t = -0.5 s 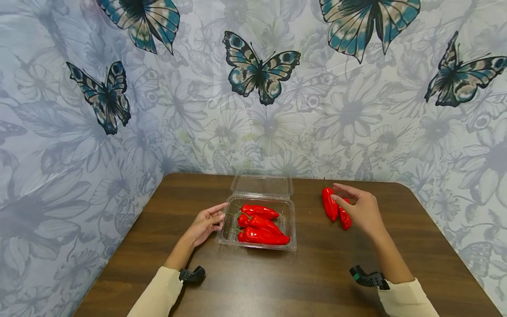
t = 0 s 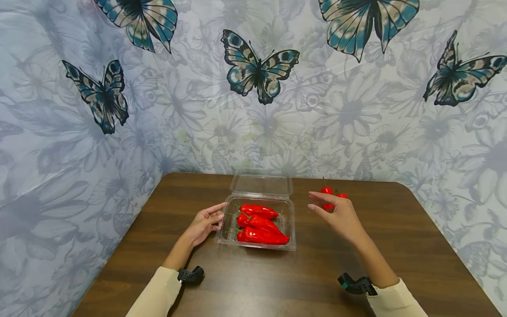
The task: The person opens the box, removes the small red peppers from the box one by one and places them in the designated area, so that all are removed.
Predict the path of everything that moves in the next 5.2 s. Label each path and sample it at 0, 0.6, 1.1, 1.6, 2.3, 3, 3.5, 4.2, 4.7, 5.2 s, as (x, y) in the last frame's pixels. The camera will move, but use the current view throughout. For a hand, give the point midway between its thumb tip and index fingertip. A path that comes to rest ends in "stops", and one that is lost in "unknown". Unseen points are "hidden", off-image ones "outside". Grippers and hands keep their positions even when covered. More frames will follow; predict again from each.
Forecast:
small red pepper: (264, 224) (264, 224) (264, 224) (264, 224) (263, 223) (263, 222) (263, 223) (265, 221) (267, 214) (269, 210)
right hand: (310, 201) (283, 222) (267, 226) (262, 223) (261, 225) (263, 224) (261, 225) (263, 220) (265, 212) (267, 207)

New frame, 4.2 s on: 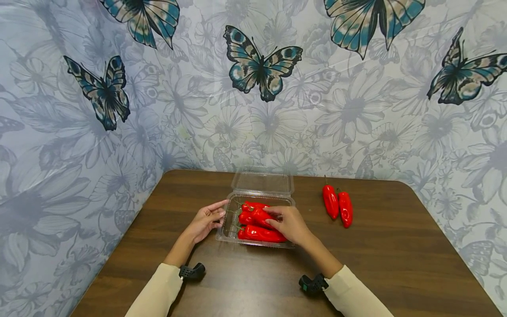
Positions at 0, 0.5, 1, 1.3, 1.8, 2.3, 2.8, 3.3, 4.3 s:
small red pepper: (266, 219) (268, 212) (271, 208) (273, 206) (278, 203) (288, 198) (299, 194) (304, 192) (336, 191)
right hand: (264, 218) (267, 210) (269, 205) (271, 203) (277, 198) (288, 192) (299, 186) (304, 184) (338, 184)

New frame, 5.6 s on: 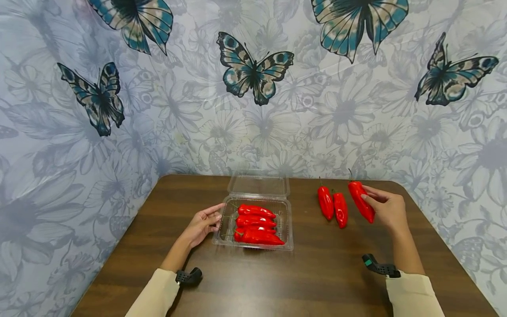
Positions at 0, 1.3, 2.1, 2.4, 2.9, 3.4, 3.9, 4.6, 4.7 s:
small red pepper: (361, 201) (364, 215) (362, 214) stops
right hand: (366, 192) (367, 206) (366, 207) (366, 207) (366, 207) (369, 204) (374, 195) (361, 189) (359, 188)

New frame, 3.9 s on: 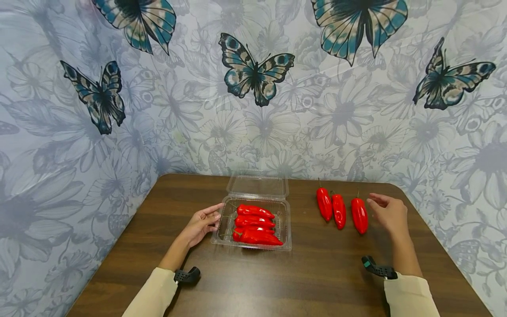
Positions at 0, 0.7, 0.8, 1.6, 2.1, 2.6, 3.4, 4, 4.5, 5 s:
right hand: (372, 197) (360, 190) (358, 190) (337, 192) (321, 194) (298, 203) (263, 229) (253, 236) stops

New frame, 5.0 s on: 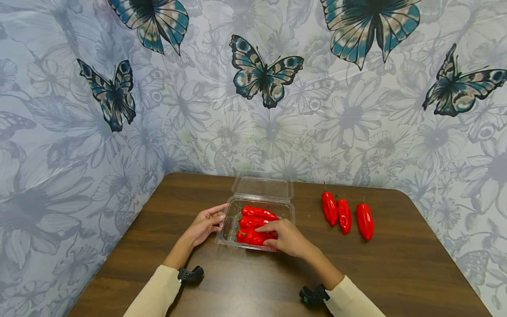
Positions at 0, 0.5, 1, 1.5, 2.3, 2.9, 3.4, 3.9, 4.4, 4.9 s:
small red pepper: (263, 237) (263, 236) (265, 233) (272, 229) (290, 219) (311, 217) (324, 212) (336, 206) (349, 202) (361, 201)
right hand: (259, 240) (258, 237) (261, 233) (266, 225) (288, 215) (309, 212) (323, 205) (338, 200) (352, 196) (365, 195)

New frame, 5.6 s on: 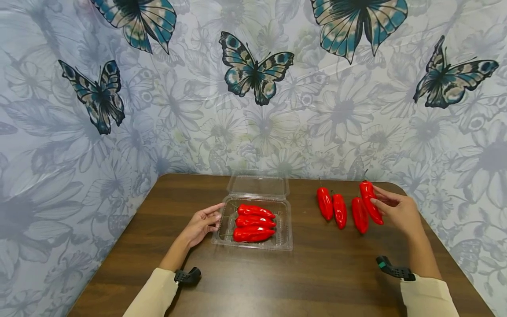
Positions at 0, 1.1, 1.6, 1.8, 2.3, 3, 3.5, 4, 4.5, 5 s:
small red pepper: (371, 203) (383, 211) (382, 215) (381, 217) (379, 218) (379, 219) stops
right hand: (375, 194) (388, 204) (386, 208) (385, 209) (381, 212) (382, 214) (385, 214) (391, 205) (382, 194) (357, 190)

